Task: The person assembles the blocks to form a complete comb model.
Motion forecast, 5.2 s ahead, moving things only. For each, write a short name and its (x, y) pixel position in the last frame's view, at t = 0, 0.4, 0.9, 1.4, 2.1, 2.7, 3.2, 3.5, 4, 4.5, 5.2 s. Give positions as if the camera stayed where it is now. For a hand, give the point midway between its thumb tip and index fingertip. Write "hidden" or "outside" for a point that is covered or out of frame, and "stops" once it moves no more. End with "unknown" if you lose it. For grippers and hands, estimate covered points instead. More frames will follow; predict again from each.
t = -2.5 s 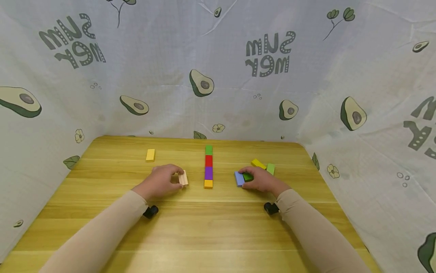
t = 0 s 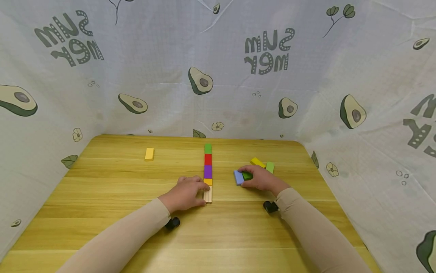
left hand: (216, 199) (216, 195) (216, 195) (215, 195) (217, 197) (215, 193) (177, 159) (161, 156) (156, 157) stops

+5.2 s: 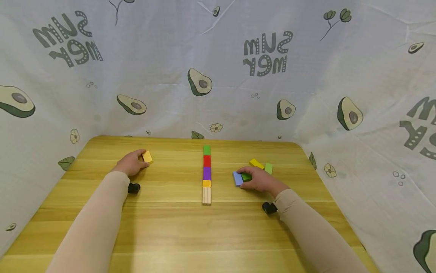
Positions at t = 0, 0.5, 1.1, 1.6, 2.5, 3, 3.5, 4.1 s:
pale orange-yellow block: (147, 157) (147, 157) (147, 157) (147, 157) (160, 171) (187, 199) (198, 218) (204, 218)
left hand: (153, 157) (153, 158) (153, 158) (153, 158) (166, 172) (195, 200) (206, 220) (212, 221)

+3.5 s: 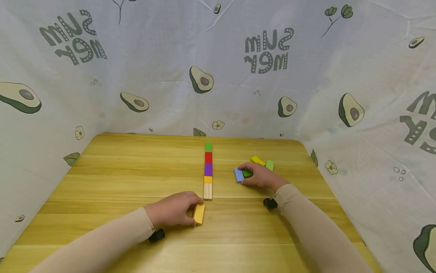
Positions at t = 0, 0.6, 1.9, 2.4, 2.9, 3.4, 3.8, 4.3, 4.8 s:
pale orange-yellow block: (199, 213) (205, 213) (208, 210) stops
left hand: (207, 215) (213, 217) (215, 214) (215, 213) (215, 212) (216, 206) (216, 197) stops

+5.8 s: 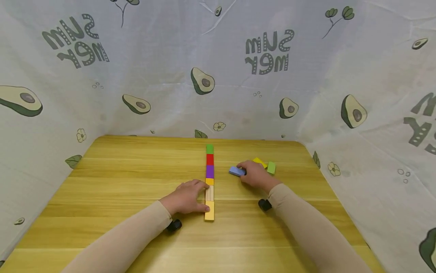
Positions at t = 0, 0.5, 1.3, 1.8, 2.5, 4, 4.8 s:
light blue block: (236, 172) (238, 157) (227, 147) (223, 148) stops
right hand: (247, 172) (249, 157) (239, 147) (235, 148) (232, 149) (230, 148) (257, 152)

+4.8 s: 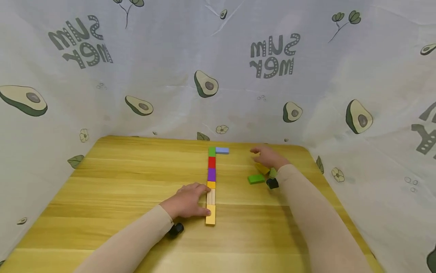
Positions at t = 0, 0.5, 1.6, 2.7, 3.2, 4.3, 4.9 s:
light green block: (274, 172) (273, 173) (279, 178) (279, 178) (279, 178) (260, 161) (234, 158)
right hand: (260, 155) (283, 167) (290, 180) (290, 181) (290, 180) (271, 164) (244, 160)

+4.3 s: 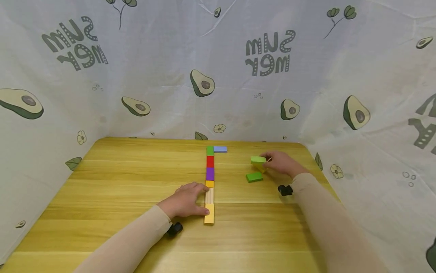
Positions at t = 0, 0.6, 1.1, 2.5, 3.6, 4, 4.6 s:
light green block: (258, 160) (232, 157) (225, 157) (221, 157) stops
right hand: (269, 162) (243, 159) (236, 160) (232, 159) (244, 158) (260, 168) (266, 181)

